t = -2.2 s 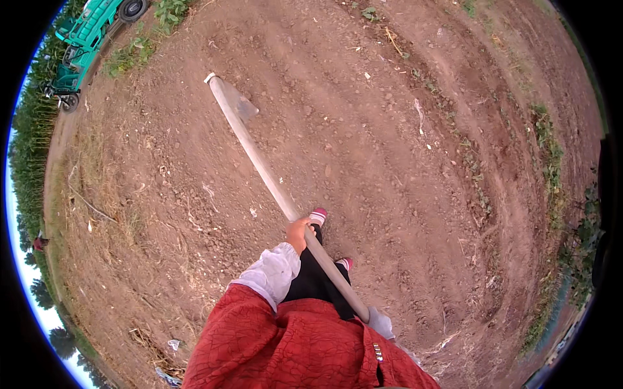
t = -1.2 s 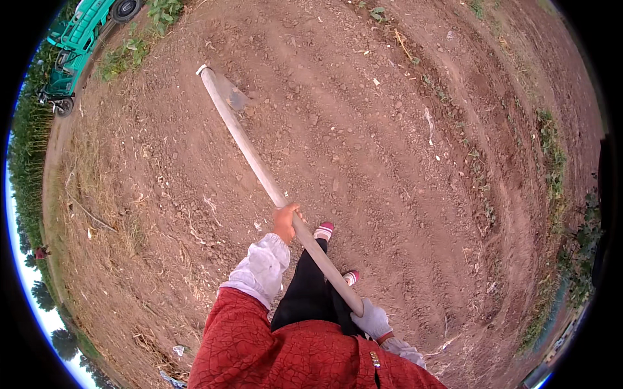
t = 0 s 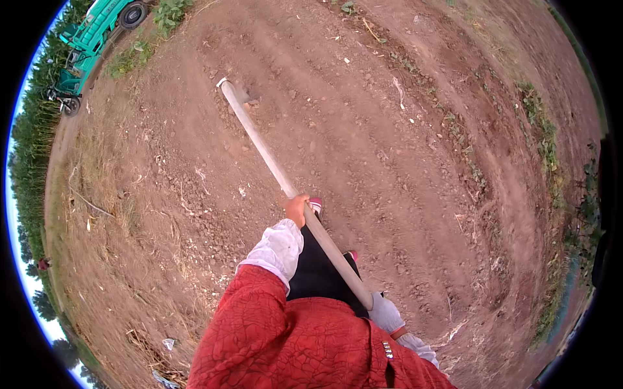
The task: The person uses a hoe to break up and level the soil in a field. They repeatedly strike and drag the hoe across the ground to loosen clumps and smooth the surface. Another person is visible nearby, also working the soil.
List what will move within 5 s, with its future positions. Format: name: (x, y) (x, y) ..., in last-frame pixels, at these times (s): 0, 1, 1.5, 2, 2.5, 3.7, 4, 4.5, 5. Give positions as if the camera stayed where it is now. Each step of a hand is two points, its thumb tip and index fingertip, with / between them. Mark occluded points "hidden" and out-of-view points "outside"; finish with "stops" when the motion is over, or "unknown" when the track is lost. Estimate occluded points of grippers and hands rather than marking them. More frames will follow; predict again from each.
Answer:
long wooden-handled hoe: (283, 182) (267, 163) (272, 147) (274, 164) (272, 152) (325, 205) (331, 214) (318, 215) (303, 231)
left hand: (308, 194)/(306, 198) (307, 197)/(304, 200) (290, 159)/(288, 162) (304, 190)/(302, 194) (287, 161)/(286, 163) (290, 294)/(285, 291) (300, 343)/(287, 345) (304, 343)/(294, 343) (326, 356)/(320, 359)
right hand: (363, 309)/(373, 299) (365, 303)/(374, 296) (342, 269)/(352, 264) (358, 296)/(370, 292) (343, 262)/(353, 257) (407, 316)/(418, 302) (417, 307)/(424, 295) (409, 294)/(414, 288) (396, 299)/(400, 297)

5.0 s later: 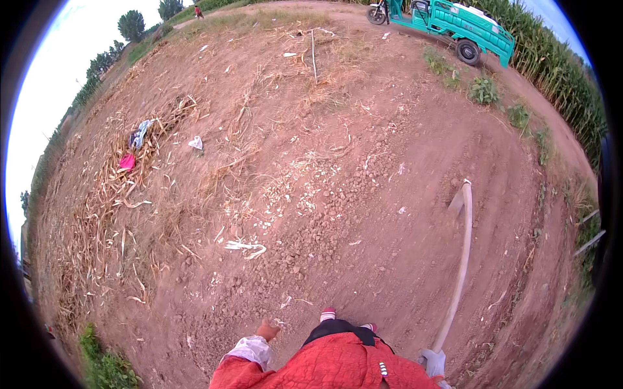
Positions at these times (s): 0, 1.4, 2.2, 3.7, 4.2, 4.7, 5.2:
long wooden-handled hoe: (464, 260) (463, 236) (460, 242) (460, 262) (461, 242) (457, 234) (480, 193)
left hand: (280, 328)/(268, 321) (320, 388)/outside outside (405, 269)/(400, 265) (452, 264)/(446, 268) (454, 262)/(450, 261) (476, 205)/(474, 204)
right hand: (426, 352)/(426, 354) (396, 301)/(400, 301) (397, 301)/(401, 301) (415, 351)/(421, 354) (421, 352)/(423, 359) (419, 346)/(416, 355) (449, 278)/(450, 285)

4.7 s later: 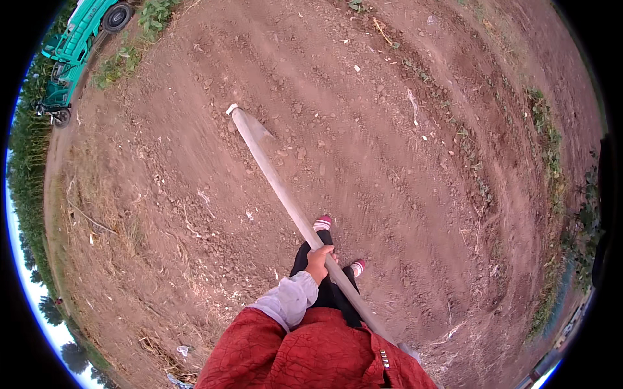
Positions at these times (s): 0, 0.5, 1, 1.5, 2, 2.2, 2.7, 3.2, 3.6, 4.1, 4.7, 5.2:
long wooden-handled hoe: (297, 215) (250, 158) (270, 189) (270, 187) (308, 232) (315, 255) (313, 262) (294, 225) (313, 238) (305, 224) (330, 257) (359, 300)
left hand: (331, 246)/(328, 247) (267, 160)/(265, 165) (296, 205)/(293, 208) (283, 188)/(281, 191) (322, 231)/(319, 233) (329, 250)/(325, 252) (340, 276)/(337, 279) (304, 218)/(301, 221) (328, 242)/(325, 245) (315, 221)/(312, 224) (336, 246)/(333, 249) (364, 287)/(362, 290)
right hand: (390, 352)/(400, 345) (344, 292)/(354, 284) (356, 329)/(368, 324) (353, 312)/(361, 307) (382, 341)/(387, 336) (388, 351)/(395, 346) (394, 364)/(402, 358) (381, 328)/(387, 323) (384, 348)/(394, 342) (380, 333)/(389, 327) (395, 348)/(401, 343) (409, 368)/(416, 363)

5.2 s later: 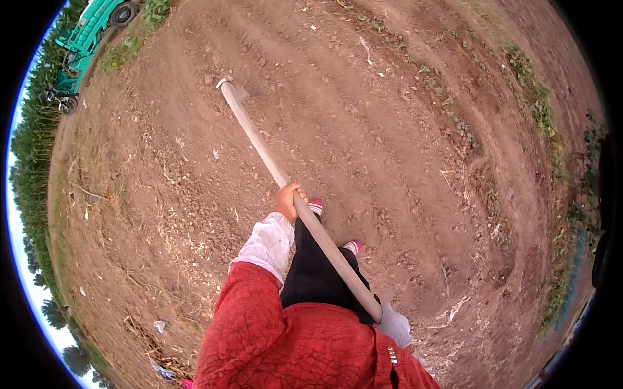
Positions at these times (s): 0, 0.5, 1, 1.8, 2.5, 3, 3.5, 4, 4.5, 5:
long wooden-handled hoe: (285, 187) (285, 201) (249, 142) (281, 166) (297, 171) (305, 185) (302, 188) (297, 186) (299, 183) (303, 191)
left hand: (299, 184)/(297, 187) (314, 219)/(312, 223) (268, 147)/(265, 150) (310, 185)/(310, 189) (281, 270)/(270, 261) (290, 283)/(283, 272) (291, 286)/(285, 272) (292, 290)/(279, 277) (292, 292)/(283, 281) (295, 305)/(284, 295)
right hand: (374, 319)/(385, 312) (380, 341)/(392, 334) (351, 281)/(360, 274) (374, 302)/(388, 297) (384, 287)/(397, 276) (386, 283)/(395, 278) (386, 279)/(393, 274) (382, 276)/(391, 270) (385, 276)/(393, 269) (380, 282)/(390, 270)

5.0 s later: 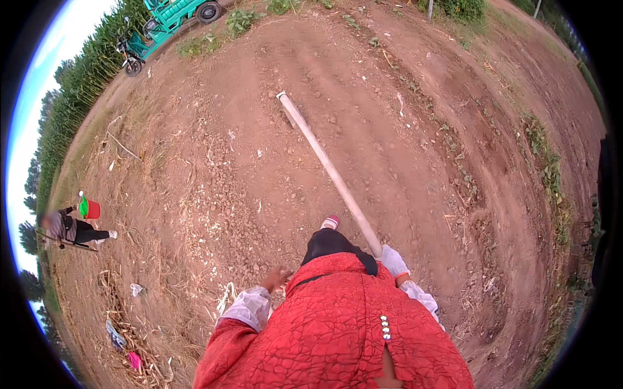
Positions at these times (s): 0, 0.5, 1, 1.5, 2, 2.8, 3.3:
long wooden-handled hoe: (329, 167) (327, 166) (323, 164) (325, 168) (323, 167) (313, 168) (310, 168)
left hand: (290, 273)/(282, 267) (288, 271)/(284, 270) (294, 261)/(286, 256) (295, 258)/(288, 255) (294, 258)/(286, 255) (323, 176)/(323, 182) (323, 180)/(322, 182)
right hand: (371, 257)/(382, 253) (370, 258)/(382, 255) (370, 256)/(381, 256) (372, 258)/(382, 256) (370, 258)/(381, 256) (358, 271)/(371, 270) (352, 286)/(364, 283)

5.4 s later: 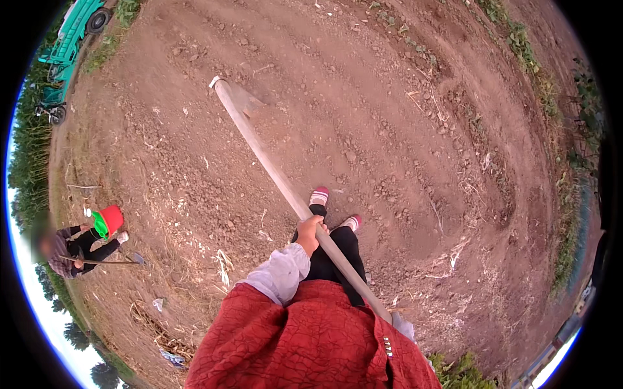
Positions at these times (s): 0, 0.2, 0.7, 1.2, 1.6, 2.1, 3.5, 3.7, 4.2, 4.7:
long wooden-handled hoe: (286, 190) (262, 164) (245, 134) (258, 149) (280, 173) (330, 223) (312, 193) (315, 216) (327, 226) (359, 257)
left hand: (320, 213)/(317, 215) (288, 174)/(286, 177) (263, 136)/(261, 139) (280, 157)/(279, 160) (298, 173)/(295, 176) (341, 216)/(340, 219) (318, 187)/(317, 191) (325, 209)/(323, 213) (336, 217)/(335, 220) (365, 245)/(362, 247)
right hand: (380, 324)/(392, 317) (367, 295)/(375, 287) (337, 251)/(347, 245) (354, 284)/(367, 276) (374, 294)/(382, 288) (405, 322)/(412, 315) (395, 295)/(401, 289) (401, 312)/(408, 306) (402, 322)/(410, 316) (416, 341)/(423, 333)

